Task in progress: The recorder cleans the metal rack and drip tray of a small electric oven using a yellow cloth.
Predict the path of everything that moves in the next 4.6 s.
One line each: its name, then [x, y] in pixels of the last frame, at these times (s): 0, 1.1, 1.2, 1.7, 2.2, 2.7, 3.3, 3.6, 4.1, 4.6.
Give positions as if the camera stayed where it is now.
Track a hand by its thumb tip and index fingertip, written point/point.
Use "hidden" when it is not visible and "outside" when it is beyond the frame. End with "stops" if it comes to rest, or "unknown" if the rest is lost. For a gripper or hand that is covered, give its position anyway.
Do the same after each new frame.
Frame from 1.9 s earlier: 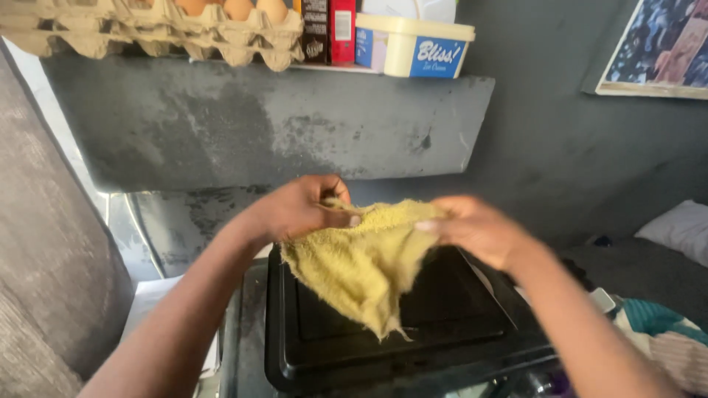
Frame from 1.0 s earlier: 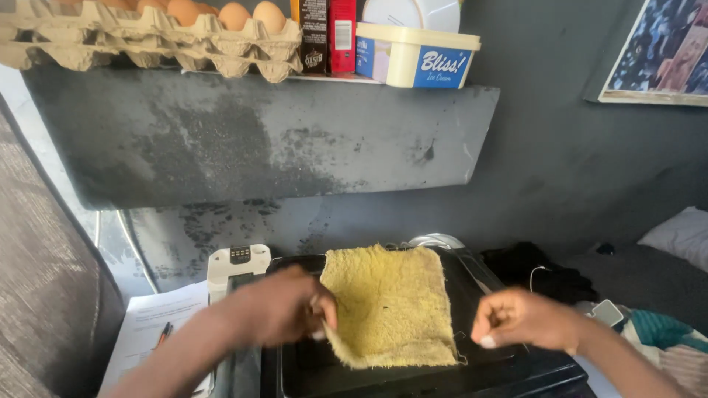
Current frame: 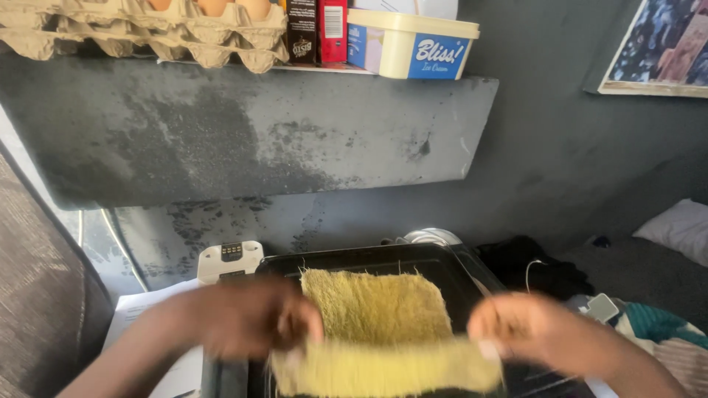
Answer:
yellow cloth: [382, 337] [365, 303] [356, 296] [327, 312] [382, 309] [315, 283] [470, 330] [473, 308] [437, 276] [325, 296]
left hand: [304, 357]/[321, 348] [251, 283]/[244, 282] [255, 281]/[247, 282] [255, 294]/[250, 273] stops
right hand: [480, 347]/[482, 348] [412, 304]/[435, 311] [401, 283]/[417, 281] [310, 266]/[323, 254] [375, 324]/[369, 285] [303, 310]/[306, 295] [489, 360]/[466, 331] [476, 322]/[479, 310] [435, 271]/[435, 250] [299, 301]/[297, 276]

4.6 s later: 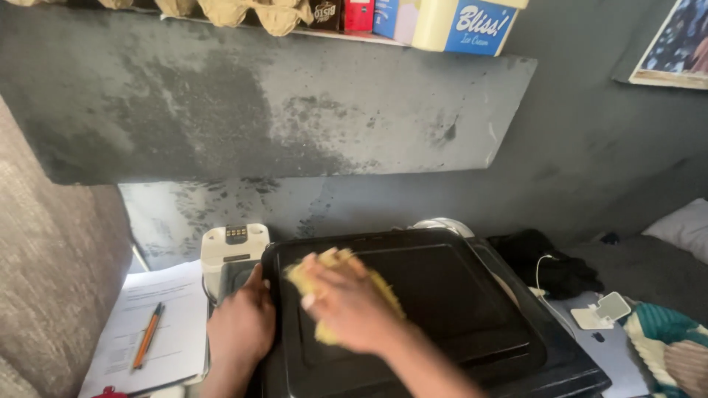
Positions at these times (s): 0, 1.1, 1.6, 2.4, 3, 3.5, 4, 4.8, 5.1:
yellow cloth: [337, 293] [417, 353] [507, 335] [496, 230] [446, 257] [489, 318] [419, 341] [404, 349] [404, 349]
right hand: [310, 298]/[307, 271] [388, 378]/[390, 357] [501, 320]/[510, 326] [502, 207]/[494, 212] [437, 271]/[445, 246] [481, 331]/[492, 308] [407, 351]/[422, 340] [475, 373]/[470, 328] outside

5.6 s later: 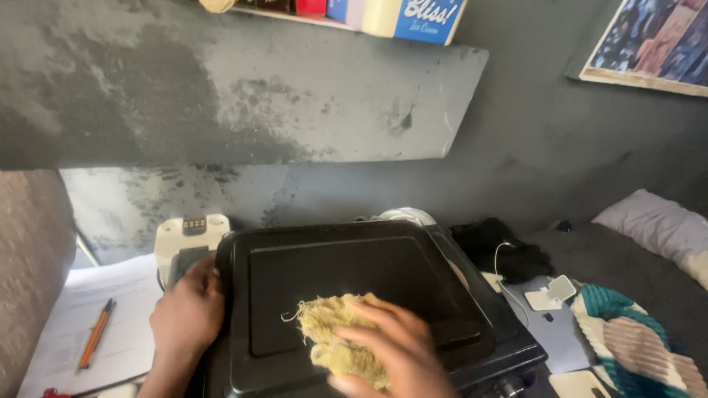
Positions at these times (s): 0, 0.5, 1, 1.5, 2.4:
yellow cloth: [343, 336] [352, 319] [381, 267] [283, 341] [263, 364]
right hand: [342, 370]/[348, 325] [348, 324]/[352, 293] [346, 240]/[375, 224] [287, 371]/[273, 323] outside/[243, 374]

